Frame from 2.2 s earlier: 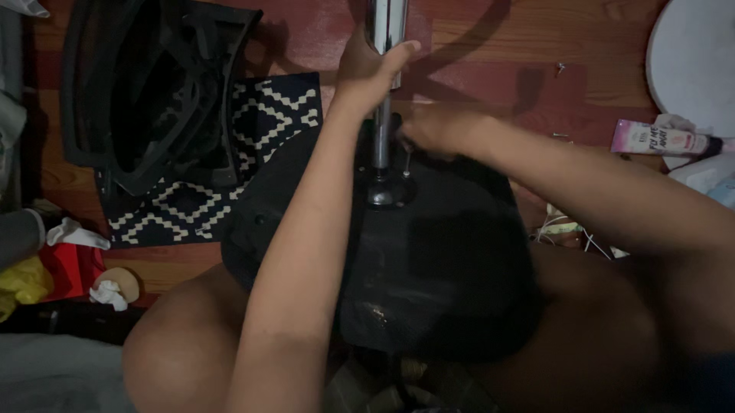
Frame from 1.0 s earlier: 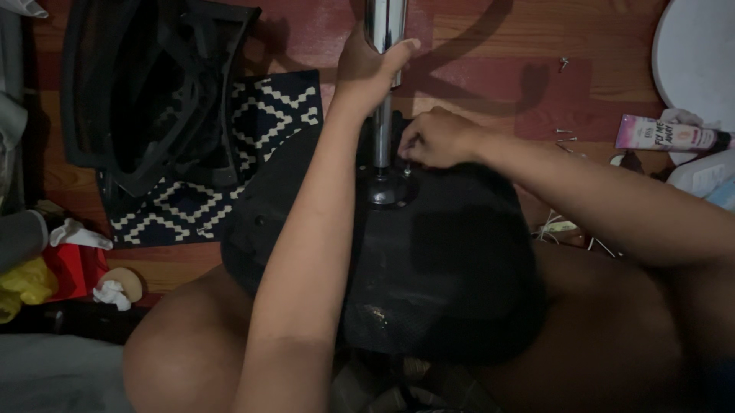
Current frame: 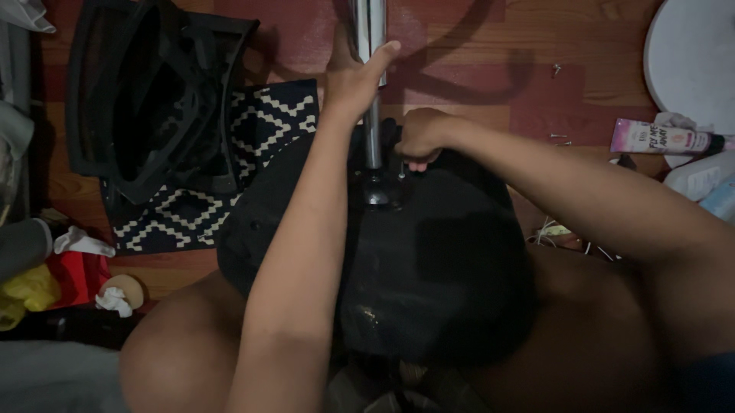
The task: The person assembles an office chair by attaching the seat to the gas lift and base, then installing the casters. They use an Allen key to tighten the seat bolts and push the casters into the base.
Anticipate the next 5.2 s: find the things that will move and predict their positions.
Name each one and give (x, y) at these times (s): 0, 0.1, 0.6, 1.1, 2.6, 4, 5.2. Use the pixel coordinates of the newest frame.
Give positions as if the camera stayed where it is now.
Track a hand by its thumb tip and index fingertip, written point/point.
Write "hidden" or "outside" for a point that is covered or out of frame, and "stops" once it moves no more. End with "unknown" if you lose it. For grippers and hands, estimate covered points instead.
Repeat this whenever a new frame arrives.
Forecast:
left hand: (397, 45)/(362, 22) (395, 47)/(362, 26) (390, 57)/(373, 16) (390, 68)/(392, 42) (389, 69)/(391, 43) (391, 74)/(392, 43) (393, 75)/(393, 42)
right hand: (395, 150)/(410, 165) (399, 153)/(413, 162) (401, 152)/(400, 154) (400, 151)/(406, 151) (424, 154)/(416, 156) (394, 152)/(407, 157) (403, 164)/(401, 156)

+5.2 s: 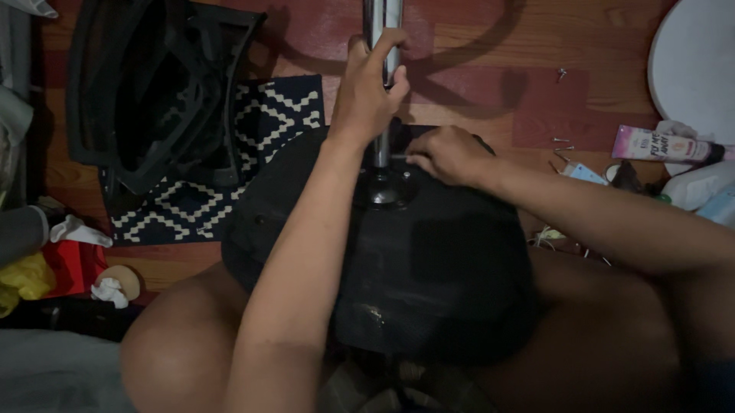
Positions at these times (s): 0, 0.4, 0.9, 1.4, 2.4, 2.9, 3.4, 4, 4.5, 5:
silver Allen key: (402, 157) (415, 150) (422, 150) (419, 165) (417, 163) (416, 166) (418, 157) (409, 155) stops
right hand: (409, 162)/(408, 154) (427, 147)/(433, 151) (409, 162)/(422, 162) (404, 177)/(409, 176) (407, 176)/(404, 173) (408, 176)/(403, 173) (411, 176)/(413, 173) stops

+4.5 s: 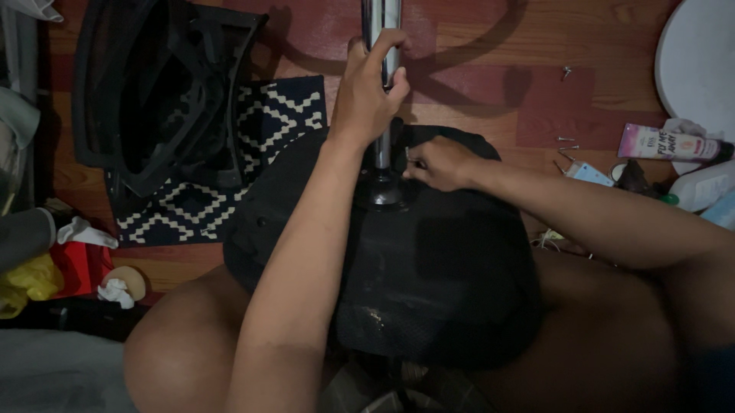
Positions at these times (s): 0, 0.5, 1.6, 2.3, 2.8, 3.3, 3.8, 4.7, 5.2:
silver Allen key: (409, 156) (407, 156) (406, 156) (409, 155) (406, 152) (504, 81) (547, 81) (420, 135) (413, 144)
small silver seat bolt: (405, 176) (407, 175) (405, 176) (405, 175) (406, 172) (481, 87) (528, 83) (542, 88) (542, 88)
left hand: (402, 72)/(404, 38) (401, 72)/(404, 40) (400, 74)/(403, 42) (400, 72)/(403, 39) (402, 70)/(404, 36) (412, 74)/(415, 41) (412, 68)/(416, 36) (403, 73)/(405, 34) (404, 71)/outside
right hand: (407, 174)/(413, 174) (408, 177)/(416, 177) (408, 177)/(418, 177) (409, 178)/(421, 178) (407, 170)/(415, 173) (482, 88)/(482, 88) (525, 80)/(534, 78) (408, 138)/(408, 153) (401, 162)/(397, 155)

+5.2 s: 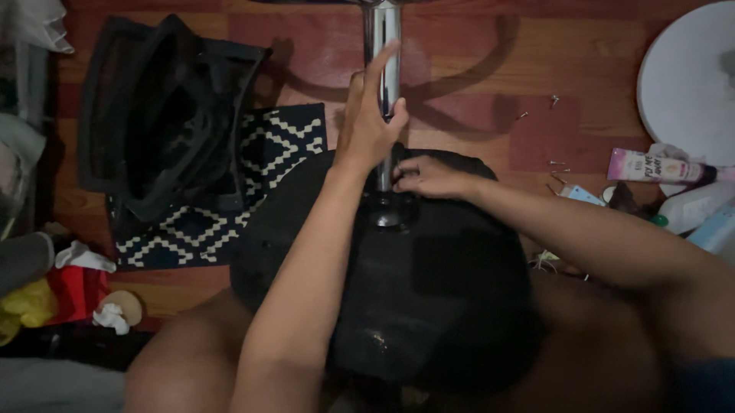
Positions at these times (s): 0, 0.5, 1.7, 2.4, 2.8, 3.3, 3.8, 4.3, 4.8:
black chair seat with chrome gas lift and base: (390, 235) (393, 239) (394, 241) (406, 239) (420, 238) (396, 242) (420, 239) (428, 234) (440, 235)
silver Allen key: (409, 172) (400, 158) (370, 297) (425, 288) (485, 281) (505, 252) (553, 215) (571, 213) (591, 214)
left hand: (400, 105)/(391, 45) (404, 96)/(380, 71) (413, 89)/(393, 72) (396, 63)/(377, 71) (391, 66)/(364, 69) (368, 50)/(330, 40) (388, 64)/(337, 43) (402, 47)/(353, 29) (427, 50)/(415, 39)
right hand: (398, 189)/(394, 182) (380, 179)/(384, 174) (398, 374)/(380, 304) (456, 353)/(443, 311) (509, 344)/(503, 306) (528, 321)/(520, 278) (582, 298)/(542, 233) (592, 289)/(553, 226) (608, 286)/(568, 224)

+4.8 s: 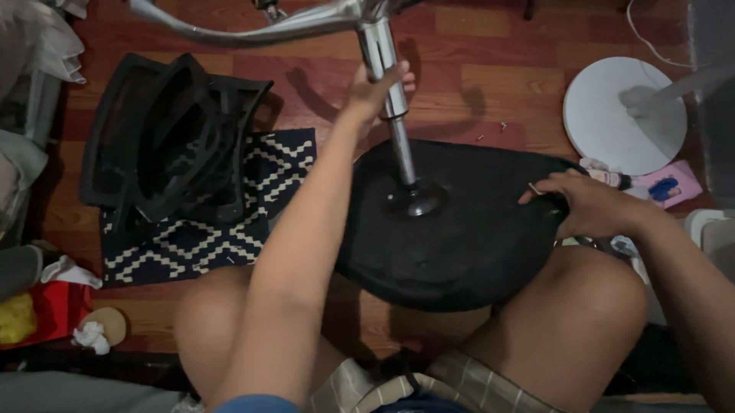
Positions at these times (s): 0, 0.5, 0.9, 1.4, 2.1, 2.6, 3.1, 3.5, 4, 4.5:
black chair seat with chrome gas lift and base: (419, 215) (413, 212) (412, 211) (416, 202) (397, 207) (390, 211) (395, 212) stops
silver Allen key: (534, 189) (434, 230) (371, 258) (419, 246) (456, 219) (457, 215) (434, 149) (420, 110) (402, 62) hidden
left hand: (406, 64)/(395, 61) (398, 64)/(393, 75) (405, 58)/(390, 68) (399, 49)/(379, 50) (383, 60)/(352, 46) (391, 66)/(362, 61) (401, 68)/(370, 61) (395, 65)/(381, 61) (361, 77)/(367, 80) (358, 178)/(354, 176)
right hand: (553, 245)/(518, 200) (441, 270)/(432, 226) (401, 316)/(390, 261) (446, 291)/(437, 249) (477, 266)/(464, 225) (480, 260)/(460, 222) (427, 163)/(426, 154) (385, 110)/(398, 97) (371, 94)/(382, 80) (368, 101)/(375, 87)

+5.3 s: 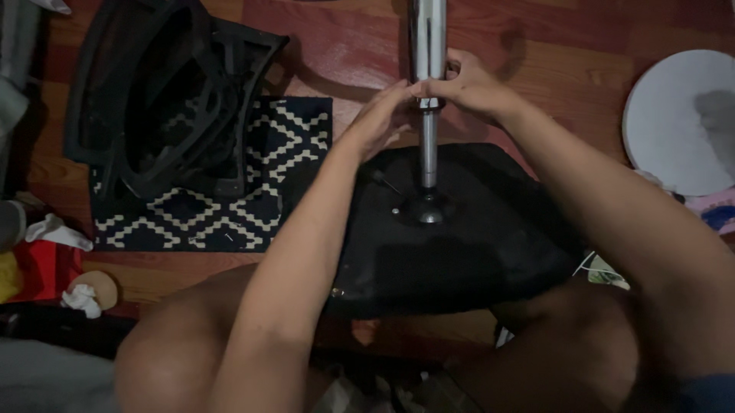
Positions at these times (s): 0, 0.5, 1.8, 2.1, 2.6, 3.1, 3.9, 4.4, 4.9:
left hand: (412, 87)/(423, 86) (442, 81)/(437, 90) (447, 81)/(436, 59) (453, 79)/(439, 74) stops
right hand: (418, 92)/(421, 74) (493, 116)/(483, 116) (407, 184)/(403, 174) (406, 187)/(404, 179) (404, 186)/(400, 177) (407, 184)/(416, 180) (403, 193)/(398, 180) (403, 184)/(417, 180) (414, 188)/(417, 179)

